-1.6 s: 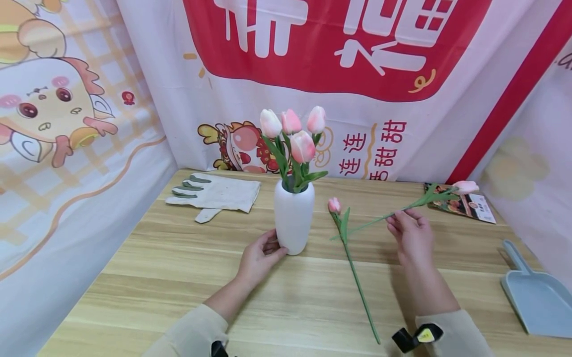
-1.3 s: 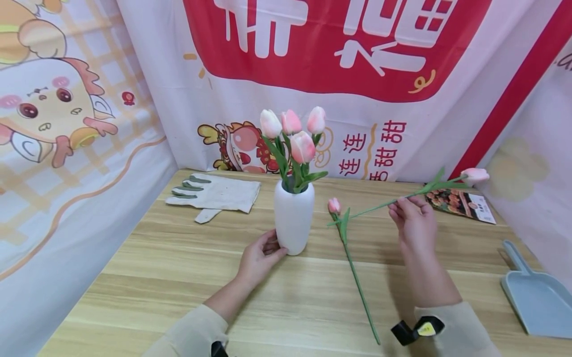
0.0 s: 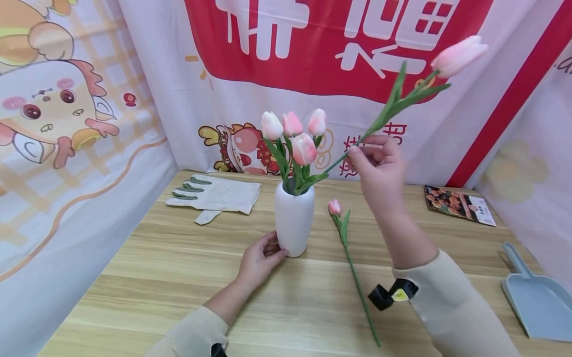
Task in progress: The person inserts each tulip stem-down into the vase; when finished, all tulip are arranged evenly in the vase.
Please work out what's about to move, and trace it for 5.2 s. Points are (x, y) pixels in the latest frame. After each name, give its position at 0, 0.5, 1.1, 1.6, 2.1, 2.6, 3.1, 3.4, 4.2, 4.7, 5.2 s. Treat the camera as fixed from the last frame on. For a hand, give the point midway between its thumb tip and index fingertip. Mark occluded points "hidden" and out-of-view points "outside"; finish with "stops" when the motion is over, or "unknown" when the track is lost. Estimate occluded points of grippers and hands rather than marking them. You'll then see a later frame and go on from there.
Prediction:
pale pink tulip: (379, 123) (334, 135) (314, 160) stops
pink tulip: (347, 251) (347, 251) (347, 251) (347, 251) (347, 251) (347, 251) (348, 252) (350, 252) (365, 236) (378, 229) (394, 217)
right hand: (352, 145) (317, 163) (309, 173) (331, 184) (347, 223) (345, 248) (342, 255) (344, 255) (357, 238) (371, 230) (384, 218)

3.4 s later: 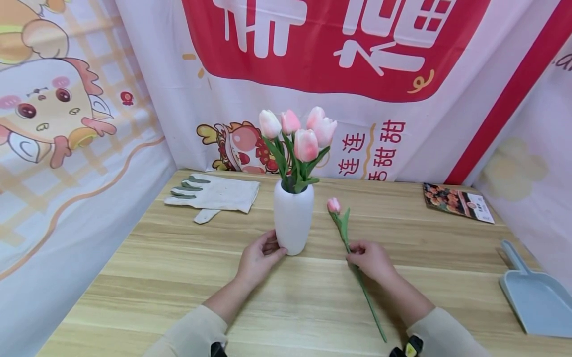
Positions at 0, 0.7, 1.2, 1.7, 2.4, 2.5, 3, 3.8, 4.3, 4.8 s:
pink tulip: (349, 250) (364, 234) (377, 227) (393, 215) (408, 188) (410, 184) (418, 171) (385, 150) (314, 167) (294, 169)
right hand: (343, 253) (356, 236) (370, 228) (383, 216) (398, 188) (399, 183) (394, 172) (352, 168) (303, 182) (289, 182)

